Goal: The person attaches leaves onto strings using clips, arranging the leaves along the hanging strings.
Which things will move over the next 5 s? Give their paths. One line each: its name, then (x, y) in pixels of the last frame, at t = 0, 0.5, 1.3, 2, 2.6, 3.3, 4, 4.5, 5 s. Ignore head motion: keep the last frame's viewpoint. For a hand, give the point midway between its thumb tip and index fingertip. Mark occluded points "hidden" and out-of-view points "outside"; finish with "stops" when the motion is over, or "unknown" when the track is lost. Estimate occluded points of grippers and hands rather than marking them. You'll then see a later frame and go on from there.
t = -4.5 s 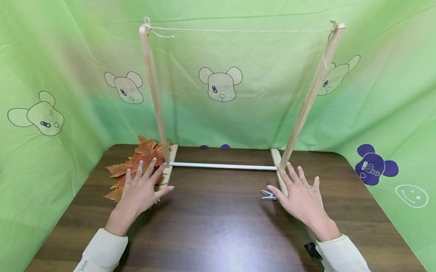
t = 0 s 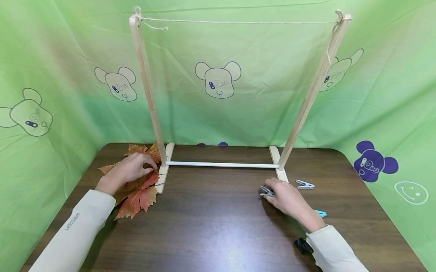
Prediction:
orange maple leaf: (138, 157) (138, 160) (132, 177) (130, 179) (134, 177) (138, 181) (150, 179) (161, 168) (168, 150)
pale blue clothespin: (268, 192) (268, 191) (267, 189) (267, 183) (267, 180) (261, 174) (257, 165) (248, 152) (238, 135)
left hand: (165, 169) (165, 169) (161, 164) (162, 161) (172, 163) (180, 158) (190, 149) (192, 132) (190, 110)
right hand: (276, 193) (276, 192) (275, 189) (273, 183) (273, 180) (270, 174) (264, 165) (256, 152) (248, 136)

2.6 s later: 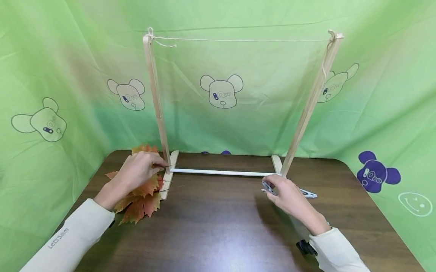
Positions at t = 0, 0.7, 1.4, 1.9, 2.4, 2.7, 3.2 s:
orange maple leaf: (140, 181) (144, 185) (155, 183) (166, 173) (173, 156) (175, 146) (177, 131)
pale blue clothespin: (268, 187) (263, 181) (258, 172) (249, 159) (240, 142) (233, 133) (222, 115)
left hand: (177, 168) (184, 164) (194, 155) (196, 139) (194, 118) (192, 107) (191, 93)
right hand: (275, 187) (271, 181) (266, 172) (257, 158) (250, 143) (243, 133) (233, 112)

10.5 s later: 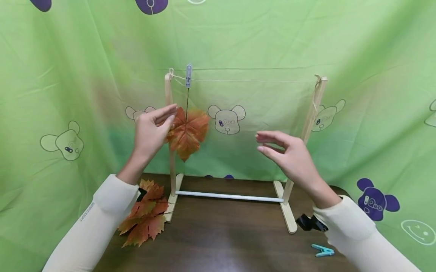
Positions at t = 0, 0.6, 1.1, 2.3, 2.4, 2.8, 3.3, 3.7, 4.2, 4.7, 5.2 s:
orange maple leaf: (146, 199) (146, 199) (146, 199) (146, 199) (146, 199) (146, 199) (146, 199) (146, 199) (142, 192) stops
left hand: (187, 111) (171, 157) (162, 177) (174, 192) (176, 193) (178, 195) (180, 197) (180, 200) (178, 200) (178, 199) (179, 194)
right hand: (268, 141) (304, 179) (315, 196) (314, 211) (314, 212) (312, 212) (312, 215) stops

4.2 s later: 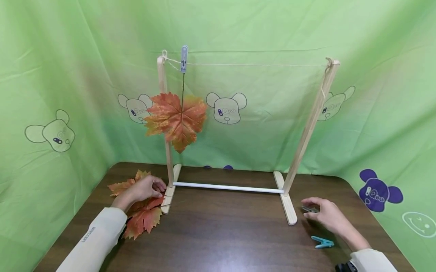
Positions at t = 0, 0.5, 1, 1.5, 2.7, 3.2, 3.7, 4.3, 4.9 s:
orange maple leaf: (134, 189) (133, 189) (134, 192) (135, 198) (138, 204) (139, 206) (141, 208) (150, 208) (160, 207)
pale blue clothespin: (310, 210) (309, 209) (308, 209) (309, 209) (308, 208) (308, 205) (305, 197) (300, 187) (288, 174)
left hand: (176, 193) (176, 192) (177, 188) (178, 186) (178, 188) (179, 188) (183, 188) (195, 190) (208, 187)
right hand: (313, 209) (314, 209) (313, 210) (315, 210) (316, 211) (316, 207) (314, 200) (309, 190) (297, 176)

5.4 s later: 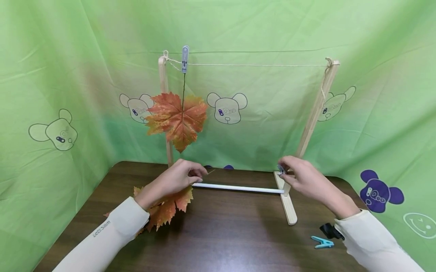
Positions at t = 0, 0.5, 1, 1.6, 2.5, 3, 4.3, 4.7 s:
orange maple leaf: (169, 203) (184, 199) (198, 193) (215, 179) (229, 158) (233, 148) (235, 131) (235, 128)
pale blue clothespin: (281, 169) (277, 165) (272, 159) (268, 151) (263, 135) (263, 124) (251, 92) (248, 81)
left hand: (216, 178) (225, 170) (235, 161) (244, 147) (249, 121) (251, 109) (253, 90) (254, 88)
right hand: (289, 171) (285, 167) (279, 162) (277, 153) (273, 136) (272, 123) (260, 88) (257, 77)

